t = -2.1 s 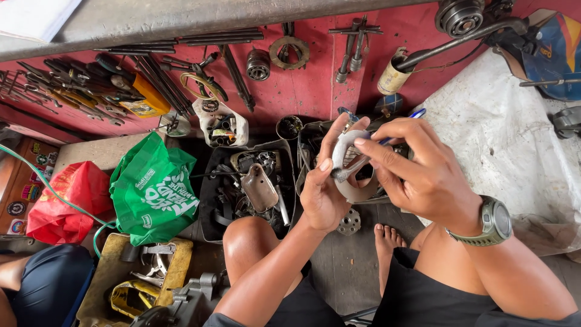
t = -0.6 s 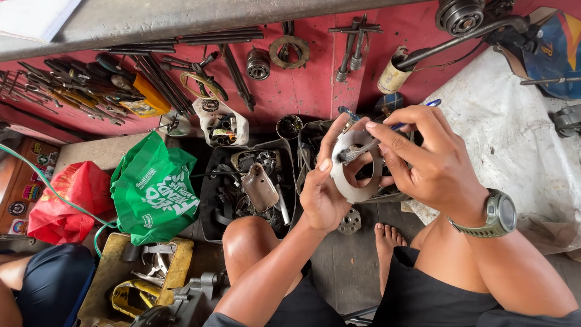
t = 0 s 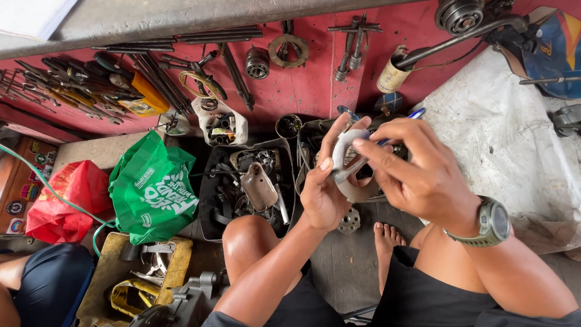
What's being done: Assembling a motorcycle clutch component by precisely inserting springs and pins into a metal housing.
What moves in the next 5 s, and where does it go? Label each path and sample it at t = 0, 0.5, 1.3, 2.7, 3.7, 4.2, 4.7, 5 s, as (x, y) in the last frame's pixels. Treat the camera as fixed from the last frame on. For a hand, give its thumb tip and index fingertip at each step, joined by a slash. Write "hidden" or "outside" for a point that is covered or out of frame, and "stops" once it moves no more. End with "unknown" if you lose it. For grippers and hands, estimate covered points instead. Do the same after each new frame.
right hand: (376, 161)/(355, 144) (373, 167)/(355, 150) (379, 159)/(359, 141) (376, 168)/(356, 150) (381, 156)/(361, 140) (387, 152)/(366, 135) (388, 156)/(367, 137) (377, 170)/(355, 153)

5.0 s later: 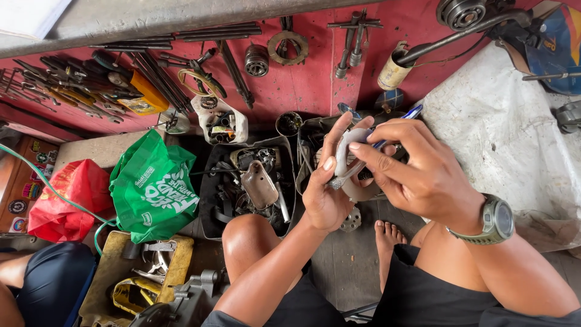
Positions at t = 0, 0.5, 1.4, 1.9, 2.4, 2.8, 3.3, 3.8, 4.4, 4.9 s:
blue-handled toothbrush: (378, 145) (385, 133) (376, 146) (382, 136) (378, 146) (378, 146) (376, 146) (379, 144) (387, 133) (380, 144)
right hand: (377, 167)/(354, 149) (384, 149)/(365, 132) (376, 164)/(357, 148) (382, 153)/(361, 137) (376, 166)/(357, 149) (374, 164)/(357, 149) (374, 165)/(355, 148) (378, 161)/(359, 144) (387, 149)/(368, 133) (381, 162)/(360, 144)

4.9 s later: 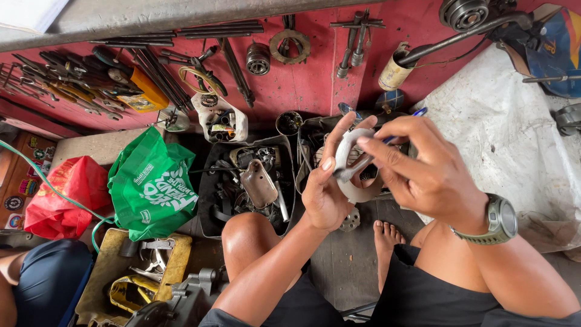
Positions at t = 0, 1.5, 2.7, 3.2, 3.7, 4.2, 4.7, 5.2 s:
blue-handled toothbrush: (381, 143) (389, 130) (385, 137) (381, 145) (381, 142) (383, 140) (378, 151) (379, 148)
right hand: (381, 161)/(361, 143) (389, 145)/(368, 125) (384, 156)/(364, 138) (381, 164)/(359, 147) (381, 158)/(360, 142) (383, 156)/(363, 140) (379, 172)/(357, 156) (378, 168)/(358, 151)

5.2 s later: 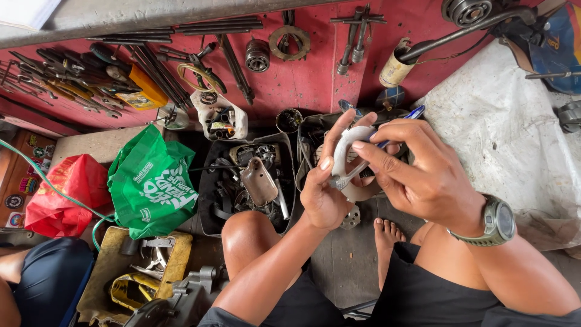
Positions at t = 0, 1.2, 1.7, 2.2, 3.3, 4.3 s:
right hand: (378, 165)/(358, 149) (384, 155)/(363, 137) (382, 160)/(359, 145) (377, 166)/(357, 151) (378, 168)/(358, 151) (382, 159)/(362, 143)

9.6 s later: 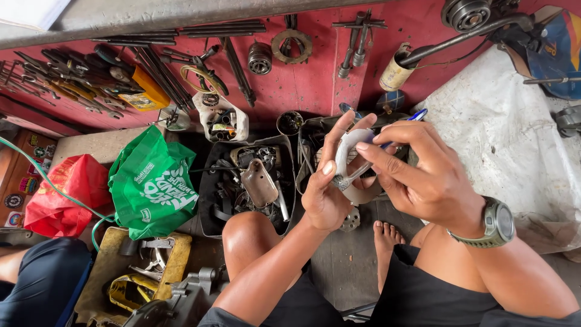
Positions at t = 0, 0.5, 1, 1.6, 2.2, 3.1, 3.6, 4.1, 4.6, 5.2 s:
blue-handled toothbrush: (382, 146) (380, 147) (385, 138) (384, 143) (385, 139) (388, 136) (388, 141) stops
left hand: (332, 169)/(351, 114) (334, 171)/(352, 113) (330, 172)/(356, 114) (334, 173)/(364, 119) (336, 177)/(363, 119) (335, 178)/(372, 127) (338, 182)/(375, 125) (339, 187)/(368, 123) (344, 187)/(373, 124) (344, 189)/(371, 124)
right hand: (379, 165)/(361, 150) (378, 165)/(360, 150) (382, 156)/(364, 141) (380, 162)/(363, 146) (382, 157)/(366, 142) (384, 153)/(369, 138) (380, 160)/(367, 144) (385, 154)/(370, 140) stops

